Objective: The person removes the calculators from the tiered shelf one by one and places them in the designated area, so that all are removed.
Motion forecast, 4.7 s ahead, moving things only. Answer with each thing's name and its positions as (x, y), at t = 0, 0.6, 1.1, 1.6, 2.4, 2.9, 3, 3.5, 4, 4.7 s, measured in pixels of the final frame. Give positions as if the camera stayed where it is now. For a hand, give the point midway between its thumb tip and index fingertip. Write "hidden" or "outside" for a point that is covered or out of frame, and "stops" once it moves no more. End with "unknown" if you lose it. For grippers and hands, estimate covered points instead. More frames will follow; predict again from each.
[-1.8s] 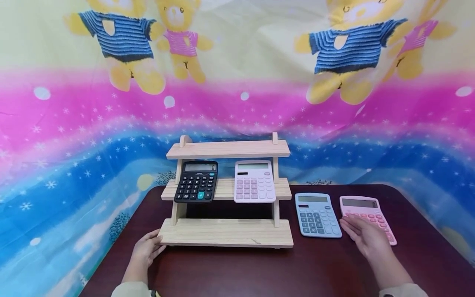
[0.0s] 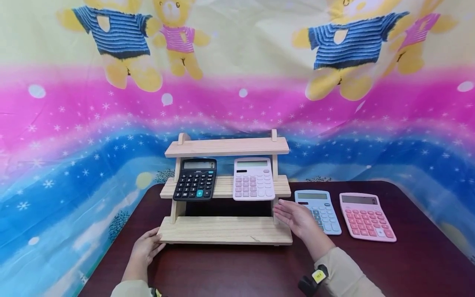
pale pink calculator: (254, 179) (254, 179) (253, 179) (254, 179) (254, 179) (255, 181) (255, 182) (262, 187) (269, 193) (284, 206)
right hand: (281, 202) (276, 197) (274, 195) (273, 194) (274, 196) (278, 200) (279, 200) (288, 207) (297, 215) (318, 229)

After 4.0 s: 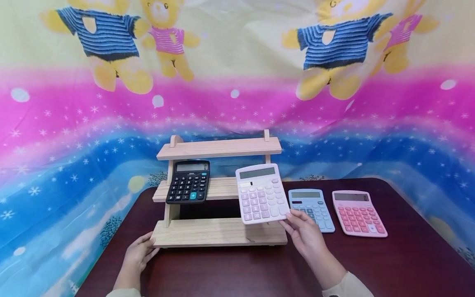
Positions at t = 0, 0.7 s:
pale pink calculator: (262, 193) (278, 205)
right hand: (291, 214) (311, 228)

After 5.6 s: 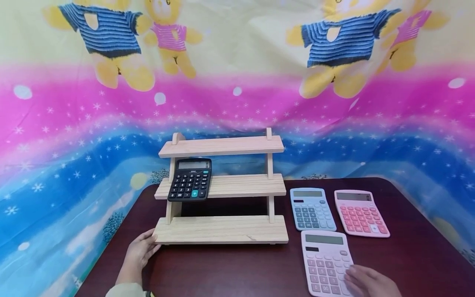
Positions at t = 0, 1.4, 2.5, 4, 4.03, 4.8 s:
right hand: (352, 271) (266, 219) (234, 201) (204, 198) (204, 198) (209, 198)

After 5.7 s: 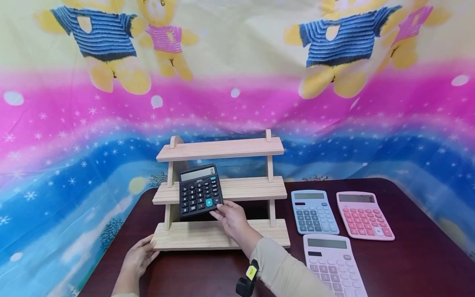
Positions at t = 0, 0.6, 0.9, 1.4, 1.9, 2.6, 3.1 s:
black calculator: (200, 191) (206, 193) (213, 194) (226, 194) (239, 196) (269, 201) (293, 208)
right hand: (218, 204) (227, 208) (235, 210) (250, 212) (266, 215) (296, 221) (325, 231)

